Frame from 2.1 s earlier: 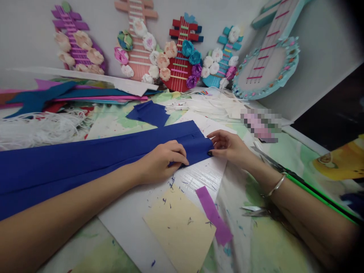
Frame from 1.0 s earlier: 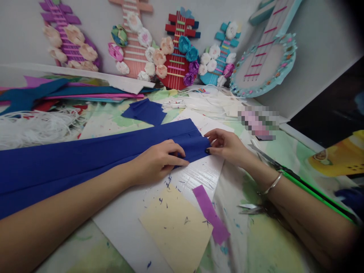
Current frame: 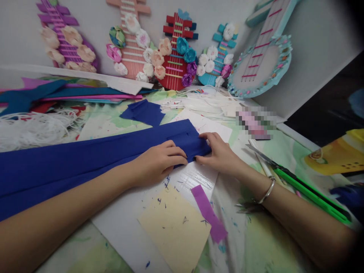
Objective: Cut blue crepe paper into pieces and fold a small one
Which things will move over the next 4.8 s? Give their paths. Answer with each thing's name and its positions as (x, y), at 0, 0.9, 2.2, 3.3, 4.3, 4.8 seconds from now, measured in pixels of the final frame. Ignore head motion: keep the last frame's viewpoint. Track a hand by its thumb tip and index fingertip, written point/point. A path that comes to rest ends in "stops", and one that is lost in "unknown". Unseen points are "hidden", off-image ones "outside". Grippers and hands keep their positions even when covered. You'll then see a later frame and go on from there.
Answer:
left hand: (173, 163)/(189, 166) (173, 161)/(184, 170) (169, 162)/(181, 170) (170, 164)/(186, 166) (169, 163)/(186, 169) (169, 165)/(183, 172)
right hand: (197, 157)/(198, 138) (216, 151)/(206, 137) (208, 146)/(210, 150) (191, 170)/(186, 172) (211, 159)/(213, 166) unknown

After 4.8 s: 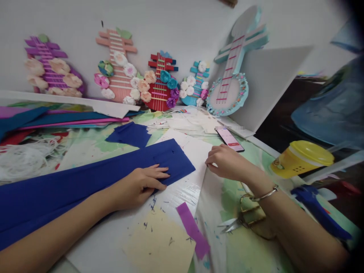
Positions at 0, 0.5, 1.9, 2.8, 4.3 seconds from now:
small folded blue crepe paper piece: (177, 163) (175, 163) hidden (184, 169) (184, 170)
green utility knife: (267, 189) (270, 188) (220, 161) (214, 164) (221, 166)
left hand: (155, 185)/(169, 191) (147, 187)/(158, 194) unknown

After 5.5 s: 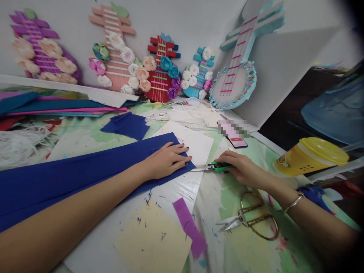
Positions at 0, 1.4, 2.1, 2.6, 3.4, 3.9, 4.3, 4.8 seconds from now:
small folded blue crepe paper piece: (182, 168) (180, 169) (179, 169) (177, 167) (177, 167) (177, 168) (177, 166) (176, 159)
green utility knife: (217, 166) (213, 166) (209, 169) (207, 166) (201, 166) (205, 168) (203, 167) (203, 166)
left hand: (186, 163)/(192, 160) (185, 161)/(192, 157) (184, 160)/(192, 157) (184, 159)/(192, 157) (183, 160)/(188, 157) (184, 160)/(189, 159) (182, 159)/(189, 159) (173, 146)/(171, 143)
right hand: (231, 169)/(214, 164) (224, 168)/(211, 165) (222, 172)/(207, 167) (219, 170)/(204, 165) (209, 166)/(194, 163) (218, 168)/(201, 164) stops

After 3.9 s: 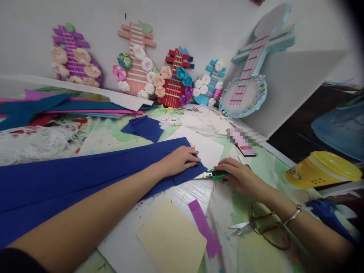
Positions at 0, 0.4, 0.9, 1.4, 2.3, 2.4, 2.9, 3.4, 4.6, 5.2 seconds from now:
small folded blue crepe paper piece: (190, 171) (189, 170) (189, 163) (187, 163) (189, 164) (190, 167) (192, 163) stops
left hand: (197, 165)/(201, 164) (195, 164)/(201, 164) (186, 150)/(184, 147) (184, 151)/(185, 151) (188, 153)/(189, 150) (191, 160)/(189, 153) (191, 165)/(190, 154) (192, 165)/(189, 151) (191, 164)/(189, 151) (190, 161)/(189, 150)
right hand: (229, 175)/(214, 170) (227, 174)/(212, 169) (227, 175)/(212, 169) (227, 173)/(211, 167) (224, 170)/(207, 165) (225, 171)/(208, 166) (223, 175)/(208, 169) (229, 177)/(214, 170) (232, 184)/(217, 176) (229, 180)/(215, 174)

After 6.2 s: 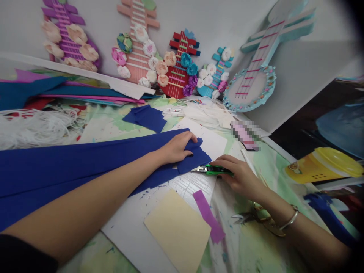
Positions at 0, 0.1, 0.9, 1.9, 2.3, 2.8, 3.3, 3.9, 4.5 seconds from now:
small folded blue crepe paper piece: (196, 157) (196, 157) (195, 157) (196, 157) (195, 158) (180, 128) (166, 116) (77, 244) outside
green utility knife: (216, 170) (216, 171) (216, 172) (214, 173) (218, 181) (237, 158) (240, 160) (254, 176) (254, 176)
purple paper strip: (208, 216) (208, 216) (208, 216) (208, 216) (208, 216) (208, 216) (208, 216) (207, 212) outside
left hand: (193, 154)/(196, 144) (193, 153)/(196, 144) (193, 154)/(197, 144) (193, 154)/(196, 145) (192, 154)/(196, 144) (176, 121)/(176, 119) (162, 119)/(173, 105) (114, 208)/(111, 220) (137, 256)/(139, 267)
right hand: (223, 173)/(210, 166) (225, 173)/(211, 167) (226, 176)/(212, 170) (225, 177)/(212, 171) (235, 185)/(219, 179) (241, 165)/(237, 157) (244, 165)/(239, 160) (217, 221)/(204, 199) outside

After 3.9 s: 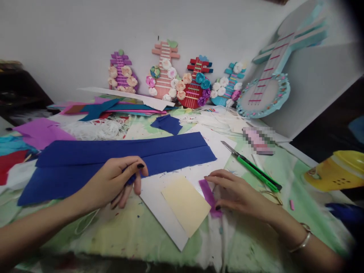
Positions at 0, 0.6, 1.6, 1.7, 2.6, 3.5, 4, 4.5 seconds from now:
long blue crepe paper sheet: (117, 154) (117, 154) (129, 160) (130, 160) (211, 114) (271, 63) (223, 139) (196, 136)
small folded blue crepe paper piece: (131, 179) (158, 227) hidden hidden hidden hidden hidden hidden
purple paper strip: (210, 197) (171, 221) hidden hidden hidden hidden hidden hidden
pale yellow paper square: (185, 204) (185, 204) (185, 204) (185, 204) (183, 209) (115, 171) (108, 184) (100, 170)
left hand: (148, 165)/(144, 177) (157, 201)/(158, 199) (43, 152)/(32, 158) unknown
right hand: (216, 201)/(205, 182) (189, 252)/(167, 245) (181, 137)/(180, 132) (181, 136)/(180, 132) (249, 102)/(249, 101) (331, 40)/(320, 45) (241, 106)/(239, 106) (227, 108)/(226, 104)

